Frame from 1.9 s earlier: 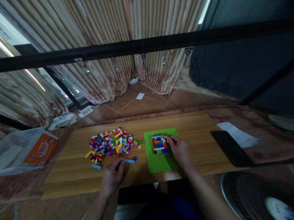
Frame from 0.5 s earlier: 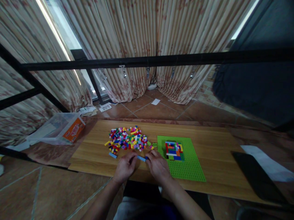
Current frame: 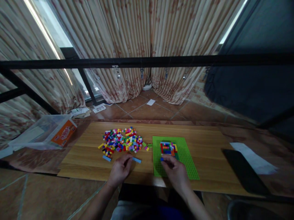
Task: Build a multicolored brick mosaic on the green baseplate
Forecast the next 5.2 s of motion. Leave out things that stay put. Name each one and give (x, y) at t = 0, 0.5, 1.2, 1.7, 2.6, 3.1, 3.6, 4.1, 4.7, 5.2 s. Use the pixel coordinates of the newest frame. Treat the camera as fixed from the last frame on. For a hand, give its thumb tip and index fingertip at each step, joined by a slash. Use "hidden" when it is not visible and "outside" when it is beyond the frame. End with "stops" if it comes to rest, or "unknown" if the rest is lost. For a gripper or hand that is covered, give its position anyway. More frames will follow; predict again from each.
dark blue brick: (162, 159) (172, 158) stops
small orange brick: hidden hidden hidden hidden hidden hidden (155, 156) (172, 151) (175, 150) (172, 152)
right hand: (163, 161)/(160, 158) (177, 152)/(176, 149) (174, 150)/(173, 148) (177, 147)/(177, 146) (169, 147)/(169, 144) (140, 149)/(138, 148) (157, 156)/(154, 156) (174, 150)/(172, 150) (175, 148)/(175, 146) (173, 147)/(175, 145)

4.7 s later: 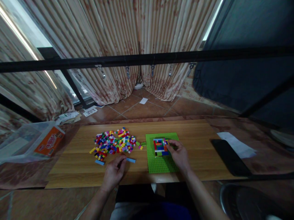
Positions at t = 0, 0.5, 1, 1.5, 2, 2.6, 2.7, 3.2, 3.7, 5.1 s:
right hand: (167, 145)/(167, 142) (165, 143)/(168, 142) (169, 142)/(168, 141) (158, 150)/(155, 149) (139, 150)/(134, 148) (136, 153)/(135, 155) (136, 156)/(136, 157) (136, 156)/(135, 157) (167, 150)/(165, 150) (169, 145)/(169, 143)

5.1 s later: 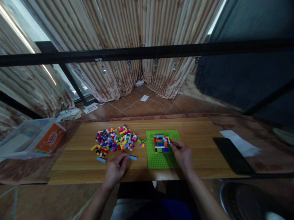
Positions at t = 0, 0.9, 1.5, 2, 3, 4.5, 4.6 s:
left hand: (128, 159)/(129, 157) (127, 158)/(129, 157) (128, 159)/(130, 158) (138, 145)/(143, 141) (133, 164)/(130, 148) (119, 158)/(123, 156) (117, 157)/(120, 153)
right hand: (171, 143)/(171, 141) (170, 141)/(169, 141) (179, 140)/(176, 139) (178, 142)/(176, 141) stops

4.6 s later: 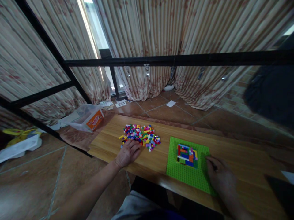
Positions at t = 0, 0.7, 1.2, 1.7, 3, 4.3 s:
left hand: (140, 150)/(143, 148) (150, 152)/(152, 151) (152, 150)/(154, 149) (186, 153)/(190, 155) (187, 150)/(187, 151) (169, 147)/(174, 145)

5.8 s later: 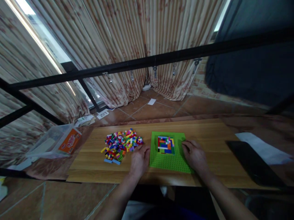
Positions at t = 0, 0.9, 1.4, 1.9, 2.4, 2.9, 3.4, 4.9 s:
left hand: (148, 150)/(151, 149) (164, 143)/(166, 144) (165, 144)/(167, 146) (160, 147)/(163, 142) (132, 151)/(135, 148) (127, 154)/(129, 150) (128, 153)/(131, 149) (139, 154)/(142, 154)

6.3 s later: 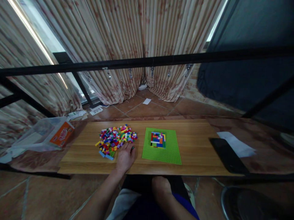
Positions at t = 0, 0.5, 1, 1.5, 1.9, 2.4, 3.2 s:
small white brick: hidden hidden (158, 177) (169, 154) (163, 140) (155, 139) (156, 138)
left hand: (134, 149)/(135, 147) (133, 149)/(135, 147) (134, 149)/(136, 149) (142, 150)/(146, 148) (146, 153)/(149, 150) stops

